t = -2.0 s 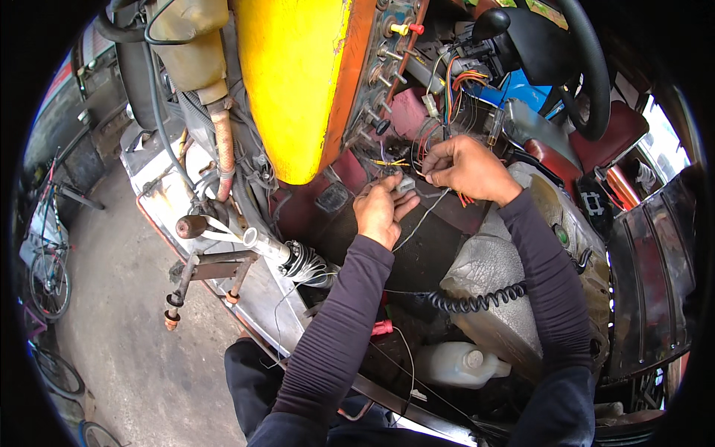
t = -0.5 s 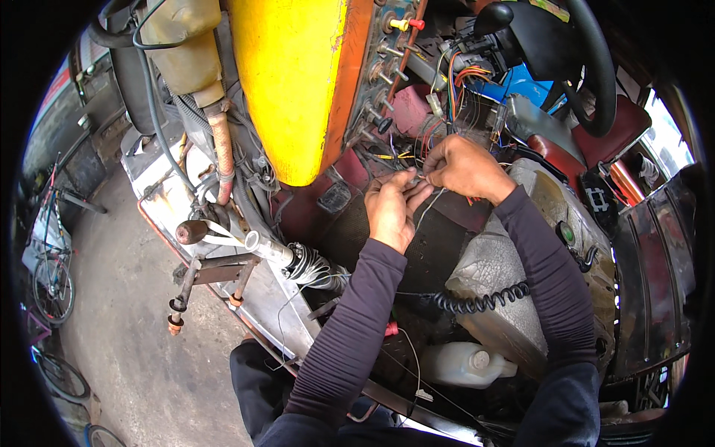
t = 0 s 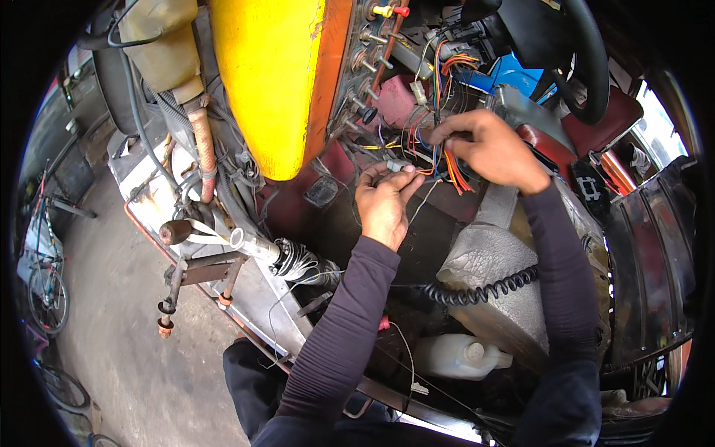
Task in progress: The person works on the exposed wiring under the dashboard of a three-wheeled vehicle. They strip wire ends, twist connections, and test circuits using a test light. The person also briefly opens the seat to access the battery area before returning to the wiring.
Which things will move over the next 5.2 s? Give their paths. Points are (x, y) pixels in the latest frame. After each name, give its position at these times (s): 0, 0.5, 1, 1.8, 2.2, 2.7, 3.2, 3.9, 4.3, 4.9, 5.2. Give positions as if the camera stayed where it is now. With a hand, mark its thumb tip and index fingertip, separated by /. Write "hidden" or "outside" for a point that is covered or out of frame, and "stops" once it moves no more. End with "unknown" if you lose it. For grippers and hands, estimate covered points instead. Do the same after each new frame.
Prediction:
small grey wire connector: (397, 167) (395, 170) (395, 172) (396, 176) (393, 175) (395, 176) (394, 175) (412, 174) (403, 172) stops
black steering column switch lever: (478, 8) (478, 8) (478, 8) (476, 5) (476, 3) (480, 2) (477, 3) (489, 16) (480, 20) (494, 16) (477, 15)
left hand: (406, 170)/(387, 164) (406, 175)/(387, 167) (407, 176)/(387, 170) (410, 177)/(388, 172) (407, 177)/(386, 172) (407, 177)/(387, 173) (407, 176)/(386, 173) (420, 175)/(399, 170) (413, 175)/(393, 169) stops
right hand: (452, 147)/(437, 143) (467, 211)/(461, 203) (494, 167)/(488, 156) (500, 13)/outside (482, 11)/outside (472, 4)/outside (465, 8)/outside (508, 26)/outside (500, 28)/(509, 5) (517, 27)/(523, 8) (499, 25)/(507, 4)

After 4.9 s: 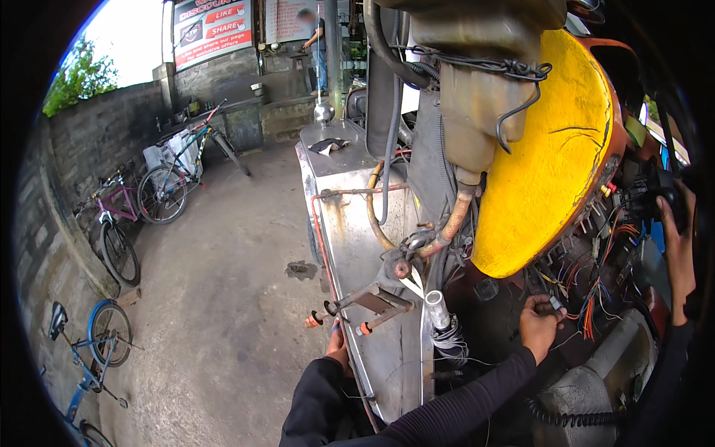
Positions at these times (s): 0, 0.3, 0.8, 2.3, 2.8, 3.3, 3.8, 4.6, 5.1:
bundle of multicoloured wires: (588, 306) (588, 306) (588, 306) (587, 295) (591, 288) (588, 283) stops
left hand: (563, 309)/(551, 298) (560, 310)/(548, 298) (554, 306)/(541, 295) (549, 314)/(540, 299) (546, 313)/(546, 302) (550, 317)/(543, 296) (548, 304)/(548, 295) (546, 299)/(547, 298) (545, 299)/(546, 297)
right hand: (670, 207)/(677, 187) (660, 208)/(669, 189) (604, 347)/(603, 341) (579, 327)/(578, 318) (573, 316)/(574, 307) (567, 311)/(569, 301) (570, 317)/(573, 306) (567, 312)/(568, 305) (566, 313)/(568, 305)

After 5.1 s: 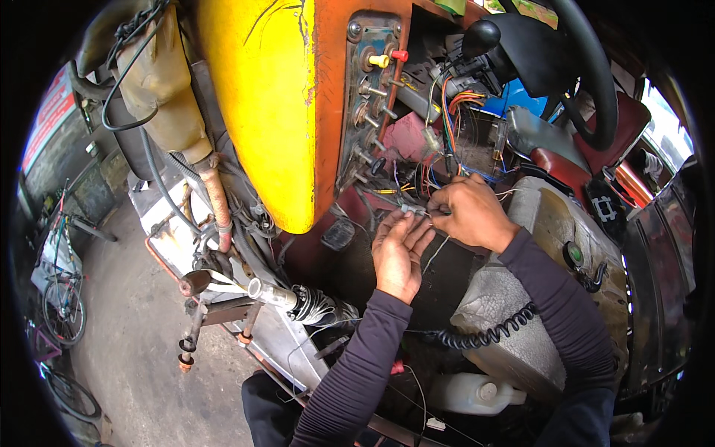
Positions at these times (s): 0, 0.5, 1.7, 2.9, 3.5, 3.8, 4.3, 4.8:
bundle of multicoloured wires: (447, 173) (447, 172) (448, 175) (457, 199) stops
black steering column switch lever: (480, 38) (480, 38) (480, 38) (480, 38) (486, 40) (489, 30) (501, 43) (498, 37)
left hand: (403, 217)/(405, 212) (414, 220)/(403, 211) (425, 220)/(401, 211) (423, 220)/(403, 212) (423, 220)/(402, 213) (420, 220)/(400, 212) (429, 217)/(412, 210) (429, 217)/(412, 210)
right hand: (437, 220)/(435, 210) (436, 220)/(434, 210) (440, 218)/(437, 211) (539, 76)/(532, 63) (480, 58)/(482, 19) (466, 49)/(494, 24) (497, 42)/(512, 19) (504, 44)/(518, 18)

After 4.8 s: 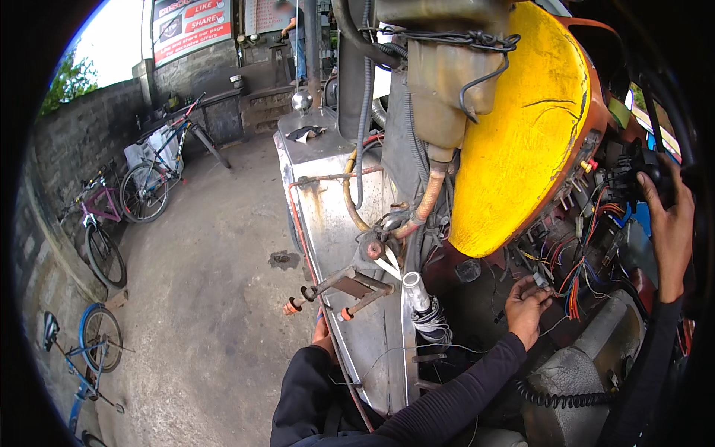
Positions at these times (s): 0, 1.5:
bundle of multicoloured wires: (575, 284) (577, 267)
right hand: (651, 177)/(664, 157) (559, 303)/(559, 292)

